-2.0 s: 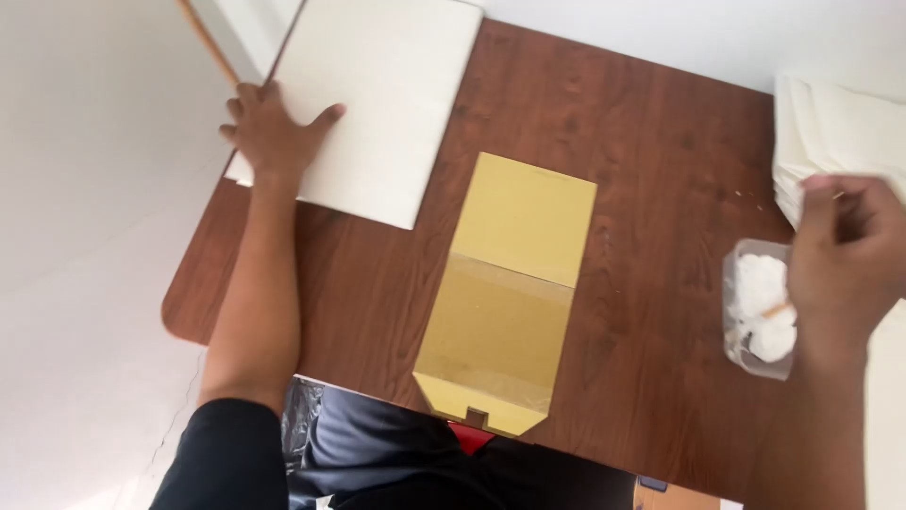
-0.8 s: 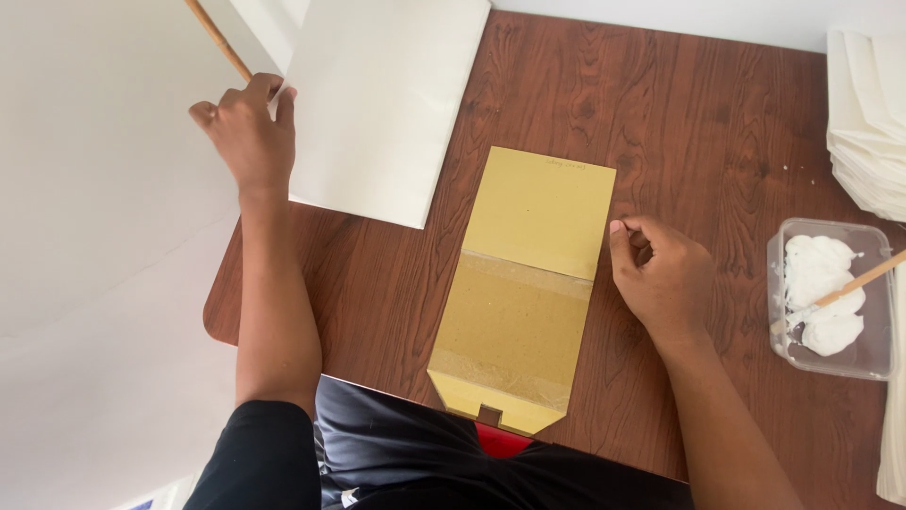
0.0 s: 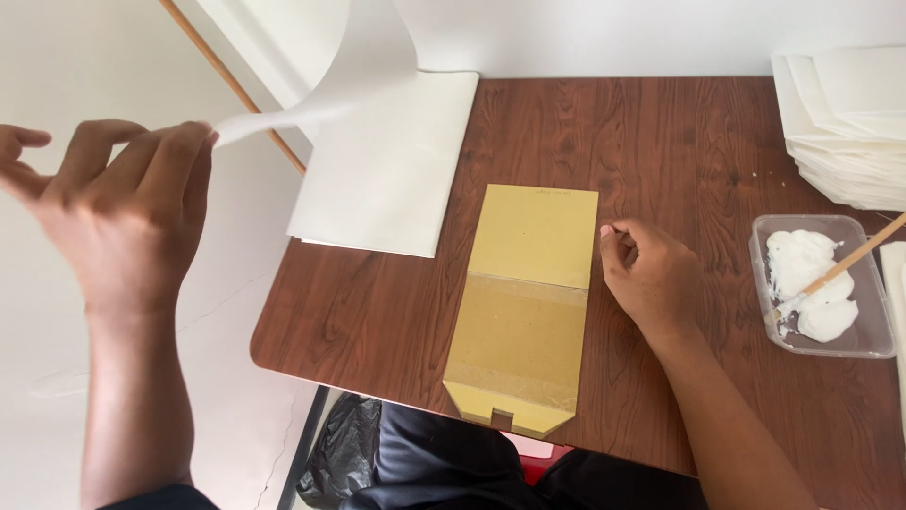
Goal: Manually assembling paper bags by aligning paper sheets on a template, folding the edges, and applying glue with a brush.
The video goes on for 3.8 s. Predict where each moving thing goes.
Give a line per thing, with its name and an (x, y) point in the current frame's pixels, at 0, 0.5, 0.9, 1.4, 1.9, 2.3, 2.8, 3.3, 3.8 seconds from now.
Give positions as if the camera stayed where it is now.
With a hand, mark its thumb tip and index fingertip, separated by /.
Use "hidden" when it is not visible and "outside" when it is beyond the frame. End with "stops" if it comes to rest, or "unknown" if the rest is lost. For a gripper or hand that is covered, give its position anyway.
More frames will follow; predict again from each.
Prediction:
white paper sheet: (361, 71) (305, 429) (195, 428) (243, 370) (283, 373) (485, 378) (564, 346) (559, 348) (564, 341)
yellow cardboard template: (524, 300) (524, 300) (524, 300) (524, 300) (524, 300) (524, 300) (524, 300) (550, 210) (557, 212)
left hand: (188, 106)/(201, 146) (122, 345)/(187, 352) (225, 354)/(241, 319) (289, 315)/(332, 255) (265, 298)/(298, 256) (439, 269)/(470, 248) (512, 206)/(504, 174) (510, 220)/(497, 188) (507, 183)/(490, 196)
right hand: (611, 230)/(612, 240) (441, 359)/(412, 229) (519, 496)/(358, 474) (449, 507)/(417, 505) (475, 420)/(452, 460) (669, 331)/(664, 343) (737, 342)/(732, 357) (686, 354)/(733, 328) (702, 357)/(741, 325)

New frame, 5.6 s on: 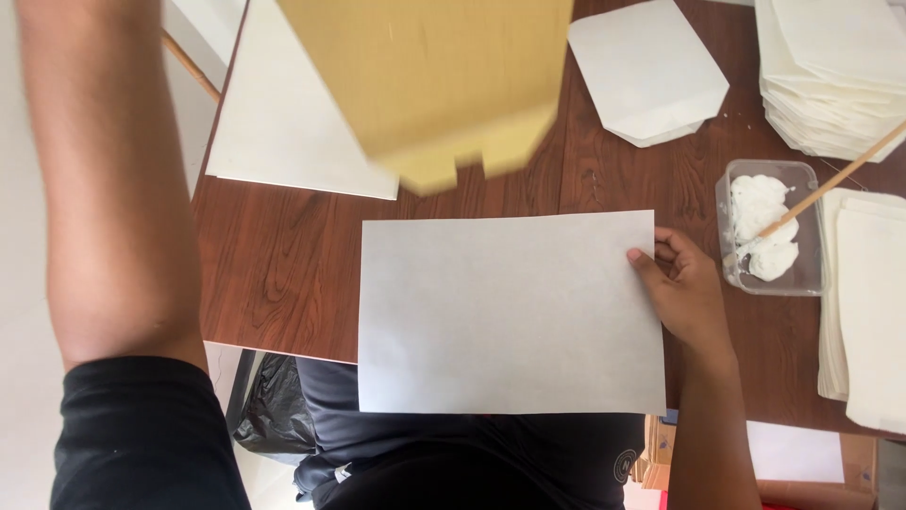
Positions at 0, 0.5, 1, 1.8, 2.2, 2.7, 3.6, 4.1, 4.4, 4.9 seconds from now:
white paper sheet: (510, 315) (622, 309) (631, 299) (469, 289) stops
yellow cardboard template: hidden (536, 188) (560, 192) (580, 220) (555, 222) (557, 223) (572, 220) (584, 224) (558, 217) (546, 198)
folded white paper bag: (646, 71) (646, 71) (646, 71) (646, 71) (633, 58) outside (865, 48) stops
right hand: (632, 253)/(637, 236) (651, 240)/(658, 229) (684, 254)/(701, 241) (684, 116)/(732, 113) (666, 111)/(703, 96) (887, 83)/outside (785, 149)/(802, 129) (617, 215)/(620, 221) (624, 199)/(621, 225) (561, 261)/(575, 205)

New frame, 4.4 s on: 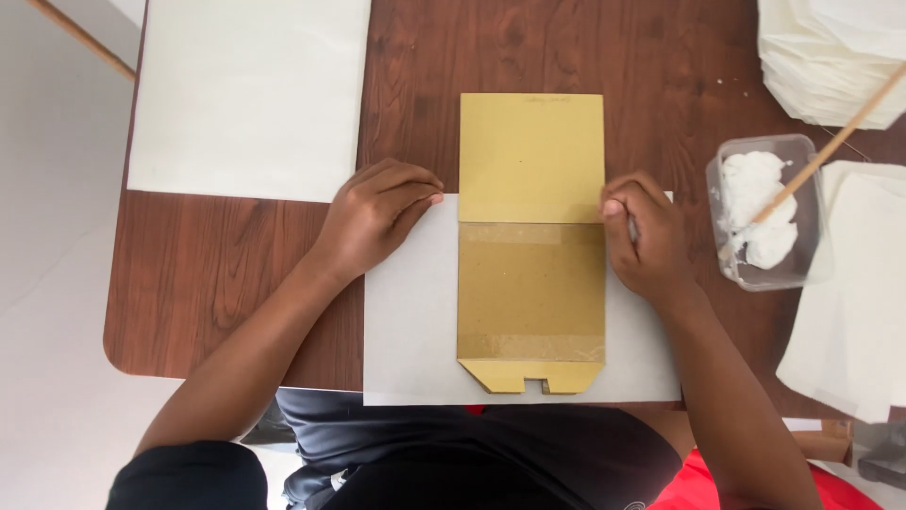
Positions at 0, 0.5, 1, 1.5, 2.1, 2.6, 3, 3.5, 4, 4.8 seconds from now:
white paper sheet: (428, 305) (428, 305) (428, 305) (428, 305) (428, 305) (428, 305) (428, 305) (469, 297) (536, 252) (551, 299)
yellow cardboard template: (531, 241) (527, 235) (530, 232) (536, 221) (545, 200) (544, 203) (528, 193) stops
left hand: (434, 196)/(438, 199) (454, 255)/(435, 182) (439, 271)/(421, 203) (441, 271)/(420, 201) (442, 273)/(409, 194) (443, 272)/(406, 187) (394, 254)/(321, 170) (463, 327)/(450, 338) (582, 311)/(551, 323) (489, 227)/(498, 186)
right hand: (607, 196)/(604, 223) (541, 264)/(553, 200) (551, 260)/(558, 197) (546, 265)/(551, 194) (560, 243)/(577, 168) (558, 255)/(570, 177) (556, 254)/(570, 181) (559, 255)/(574, 180) (577, 237)/(579, 190) (575, 238)/(576, 207)

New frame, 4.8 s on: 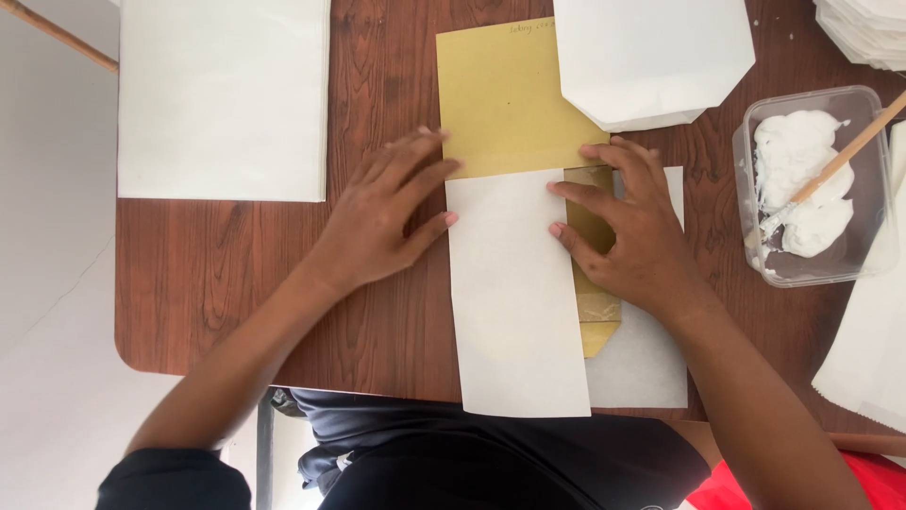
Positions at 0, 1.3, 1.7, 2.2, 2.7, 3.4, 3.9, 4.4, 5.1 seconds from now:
white paper sheet: (527, 295) (465, 262) (467, 257) (468, 261) (469, 271) (469, 270) (477, 290) (490, 304) (486, 305)
left hand: (453, 218)/(459, 172) (435, 236)/(423, 200) (437, 239)/(428, 197) (441, 261)/(436, 186) (440, 262)/(433, 198) (440, 287)/(436, 192) (446, 328)/(467, 258) (467, 384)/(471, 266) (464, 391)/(472, 268)
right hand: (554, 225)/(553, 191) (517, 245)/(514, 215) (517, 248)/(517, 205) (516, 247)/(518, 202) (518, 249)/(518, 202) (517, 250)/(517, 201) (517, 251)/(516, 206) (510, 275)/(517, 211) (512, 239)/(508, 209)

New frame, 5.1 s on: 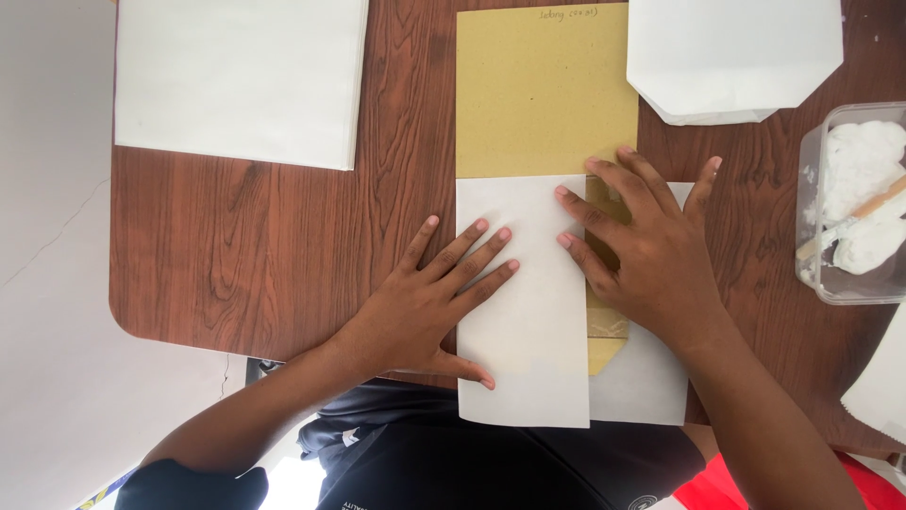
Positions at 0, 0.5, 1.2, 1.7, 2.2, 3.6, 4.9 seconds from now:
white paper sheet: (538, 305) (541, 301) (544, 304) (556, 295) (554, 292) (547, 298) (543, 291)
left hand: (500, 390)/(519, 262) (499, 328)/(503, 240) (495, 361)/(508, 247) (501, 447)/(540, 314) (507, 399)/(547, 334) (486, 266)/(486, 193) (479, 279)/(514, 224)
right hand: (563, 233)/(561, 200) (563, 237)/(562, 202) (559, 242)/(564, 207) (564, 243)/(566, 208) (560, 252)/(565, 211) (562, 256)/(567, 207) (438, 404)/(449, 328)

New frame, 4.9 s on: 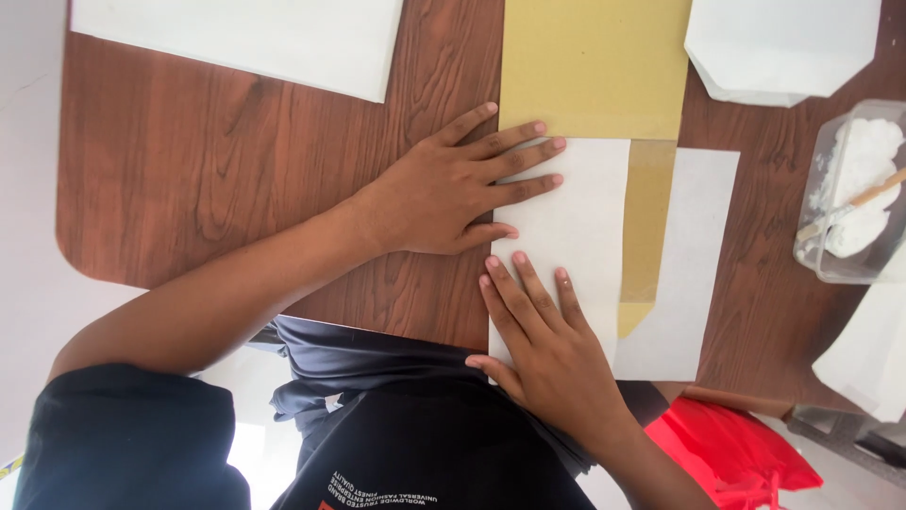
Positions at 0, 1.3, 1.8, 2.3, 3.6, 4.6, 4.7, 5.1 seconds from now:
white paper sheet: (587, 248) (577, 253) (601, 229) (593, 251) (557, 142) (551, 153) (554, 149) (567, 127)
yellow cardboard template: (590, 120) (593, 109) (567, 17) stops
left hand: (519, 232)/(560, 177) (528, 227)/(570, 178) (534, 250)/(575, 175) (533, 264)/(573, 175) (496, 145)/(540, 84) (502, 142)/(544, 72) stops
right hand: (464, 359)/(482, 281) (554, 260)/(602, 187) (497, 333)/(510, 251) (496, 437)/(485, 342) (493, 282)/(463, 196) (499, 386)/(450, 321) (513, 377)/(462, 327) (500, 257)/(498, 146)

